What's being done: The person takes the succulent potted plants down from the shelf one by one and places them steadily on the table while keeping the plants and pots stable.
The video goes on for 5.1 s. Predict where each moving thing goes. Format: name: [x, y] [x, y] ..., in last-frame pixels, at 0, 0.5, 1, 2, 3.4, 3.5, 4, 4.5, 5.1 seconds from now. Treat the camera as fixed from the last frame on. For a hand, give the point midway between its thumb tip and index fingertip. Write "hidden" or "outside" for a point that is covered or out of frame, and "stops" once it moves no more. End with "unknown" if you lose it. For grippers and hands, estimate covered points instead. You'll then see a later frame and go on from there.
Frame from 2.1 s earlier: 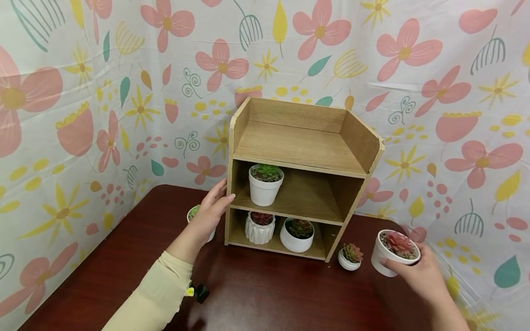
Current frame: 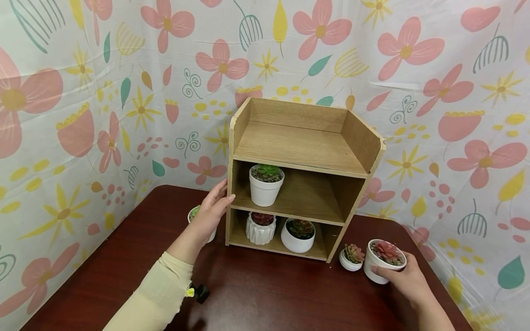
green succulent in large tapered white pot: [266, 185] [266, 185] [266, 185] [266, 185] [265, 183] [265, 183] [267, 186] [265, 191] [255, 200]
right hand: [383, 258] [386, 262] [406, 247] [368, 209] [358, 203] stops

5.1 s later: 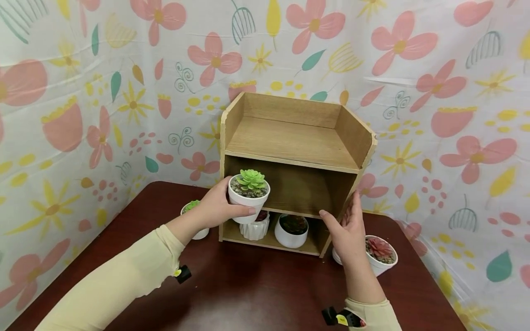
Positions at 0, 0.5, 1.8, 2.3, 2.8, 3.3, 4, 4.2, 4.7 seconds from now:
green succulent in large tapered white pot: [248, 196] [234, 203] [187, 204] [171, 205] [163, 207] [161, 210] [163, 216] stops
left hand: [258, 194] [244, 203] [199, 203] [183, 201] [173, 203] [169, 205] [171, 210] stops

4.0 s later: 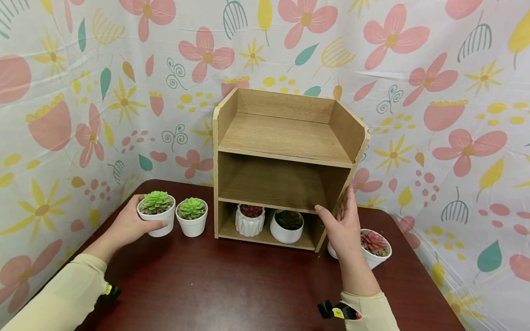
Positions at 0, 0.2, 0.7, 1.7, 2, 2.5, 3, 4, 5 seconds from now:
left hand: [165, 208] [166, 210] [165, 213] [163, 216] [163, 215] [162, 217] [160, 216] [183, 183] [216, 165]
right hand: [343, 193] [344, 193] [344, 193] [344, 193] [344, 193] [343, 193] [345, 191] [325, 223] [299, 220]

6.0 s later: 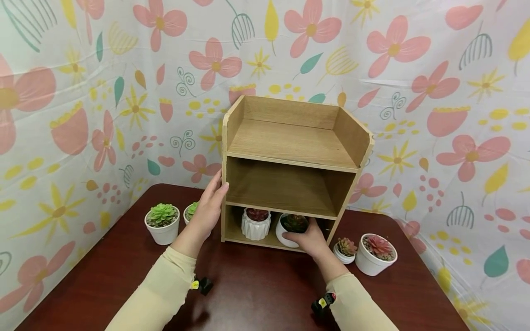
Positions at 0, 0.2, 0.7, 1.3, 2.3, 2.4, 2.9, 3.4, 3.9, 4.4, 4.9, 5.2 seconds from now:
green-red succulent in round white bowl pot: [292, 231] [292, 231] [292, 231] [292, 234] [295, 249] [298, 252] [316, 258] [337, 267] [354, 272] [361, 276] stops
right hand: [304, 219] [302, 218] [301, 219] [300, 223] [303, 243] [306, 244] [324, 250] [347, 259] [367, 263] [374, 266] [374, 270] [373, 270]

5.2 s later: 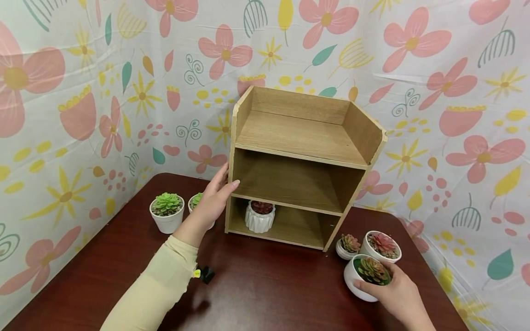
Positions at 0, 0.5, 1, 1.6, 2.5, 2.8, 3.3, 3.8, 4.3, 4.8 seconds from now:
right hand: [377, 268] [379, 268] [378, 272] [379, 262] [366, 223] [366, 202] [361, 193] [356, 191] stops

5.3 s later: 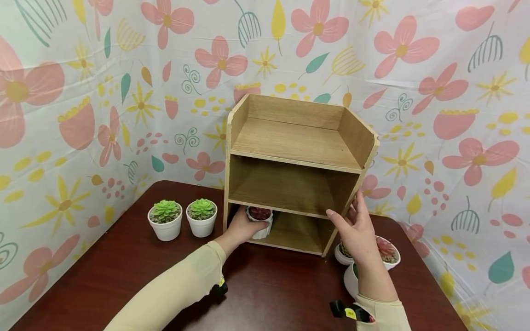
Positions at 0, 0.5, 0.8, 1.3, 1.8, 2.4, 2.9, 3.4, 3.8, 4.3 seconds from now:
purple succulent in ribbed white pot: [259, 222] [260, 222] [260, 221] [264, 224] [267, 229] [250, 240] [223, 242] [190, 244] [179, 245] [181, 247]
left hand: [271, 210] [272, 210] [272, 210] [277, 213] [281, 220] [262, 233] [234, 235] [202, 235] [191, 235] [190, 238]

